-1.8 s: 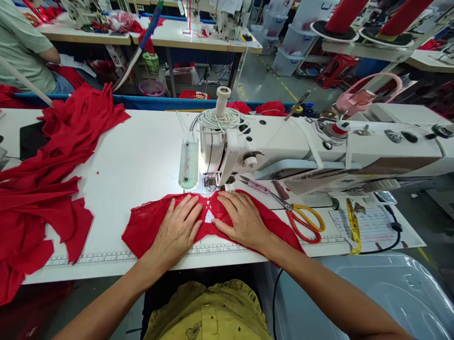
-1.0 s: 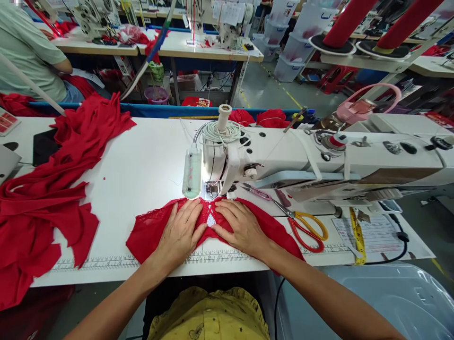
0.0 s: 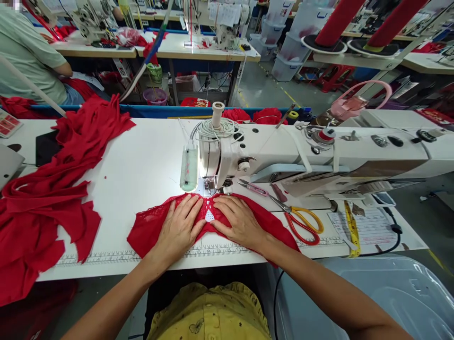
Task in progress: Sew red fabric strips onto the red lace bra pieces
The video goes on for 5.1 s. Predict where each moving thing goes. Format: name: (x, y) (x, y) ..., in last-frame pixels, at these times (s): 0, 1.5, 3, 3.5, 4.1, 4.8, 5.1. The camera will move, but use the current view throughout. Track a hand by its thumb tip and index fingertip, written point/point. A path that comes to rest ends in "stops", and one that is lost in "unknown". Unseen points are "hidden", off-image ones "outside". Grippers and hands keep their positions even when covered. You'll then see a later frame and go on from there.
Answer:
right hand: (213, 220)/(210, 207) (210, 231)/(209, 207) stops

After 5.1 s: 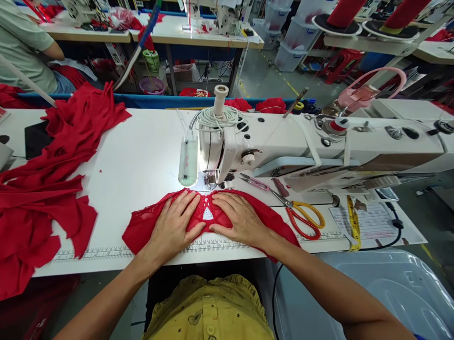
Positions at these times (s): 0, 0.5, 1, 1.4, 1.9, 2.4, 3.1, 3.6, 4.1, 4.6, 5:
left hand: (203, 221)/(200, 196) (203, 221)/(200, 196) (201, 222)/(203, 211) (200, 223)/(199, 215) (199, 226)/(199, 219) (197, 225)/(198, 220) (198, 223)/(199, 196) (196, 223)/(199, 196) (196, 224)/(199, 195) (196, 223)/(196, 192) (196, 223)/(197, 192)

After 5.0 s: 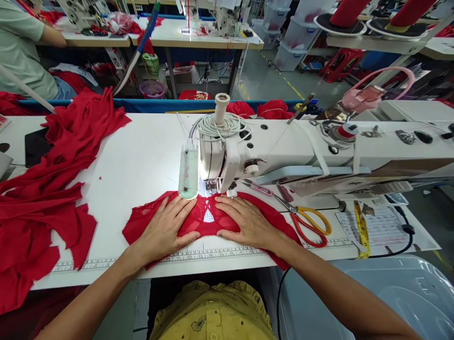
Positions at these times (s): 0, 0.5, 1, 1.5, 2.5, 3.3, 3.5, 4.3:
red lace bra piece: (209, 217) (208, 217) (208, 217) (208, 217) (208, 222) (186, 253) (188, 250) (183, 252)
left hand: (198, 232)/(198, 199) (197, 231)/(204, 209) (197, 231)/(204, 210) (197, 231)/(205, 211) (201, 202)/(196, 210) (184, 224)/(191, 232) (188, 222)/(195, 232) (193, 219)/(192, 216)
right hand: (219, 231)/(214, 204) (219, 231)/(214, 204) (219, 232)/(213, 203) (218, 232)/(212, 203) (222, 231)/(218, 232) (207, 224)/(200, 220) (205, 232)/(201, 225) (262, 194)/(256, 196)

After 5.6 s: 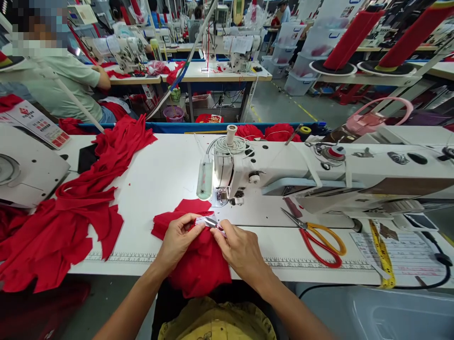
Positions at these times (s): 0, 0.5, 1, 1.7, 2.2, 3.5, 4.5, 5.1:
pink thread snips: (216, 226) (218, 226) (215, 226) (216, 225) (216, 225) (216, 226) (218, 226) (216, 245)
right hand: (215, 228)/(219, 233) (218, 227)/(219, 236) (216, 230)/(220, 237) (216, 229)/(220, 235) (216, 229)/(220, 236) (215, 230)/(221, 238) (217, 231)/(220, 236) (198, 255)/(209, 247)

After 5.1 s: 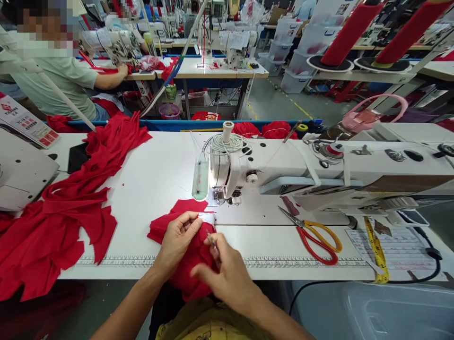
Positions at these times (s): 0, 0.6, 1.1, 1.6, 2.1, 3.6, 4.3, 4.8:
red lace bra piece: (191, 247) (226, 247) (208, 242) (208, 242) (209, 239) (220, 245) (218, 252) (213, 255)
pink thread snips: (213, 246) (305, 243) (221, 255) (220, 256) (221, 256) (245, 231) (252, 234) (247, 230)
left hand: (202, 217)/(204, 220) (183, 223)/(185, 228) (212, 228)/(204, 225) (207, 223)/(201, 227) (211, 220)/(204, 226) (217, 230)/(216, 224) (220, 225)/(222, 232) (228, 234)/(221, 241)
right hand: (195, 257)/(205, 248) (282, 241)/(281, 251) (237, 247)/(217, 240) (232, 244)/(218, 237) (233, 243)/(218, 237) (230, 224)/(227, 223) (233, 227)/(230, 213) (230, 226)/(231, 226)

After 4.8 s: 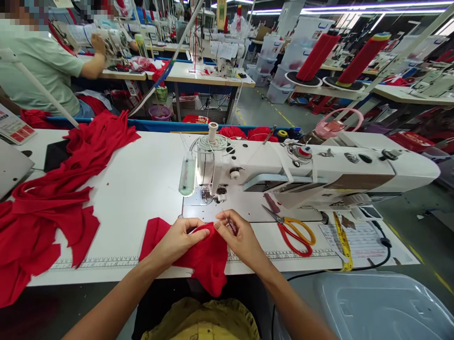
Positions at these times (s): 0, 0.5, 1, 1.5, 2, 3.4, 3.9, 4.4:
pink thread snips: (231, 226) (221, 226) (221, 225) (222, 225) (222, 225) (219, 228) stops
right hand: (216, 223)/(217, 223) (221, 229)/(221, 220) stops

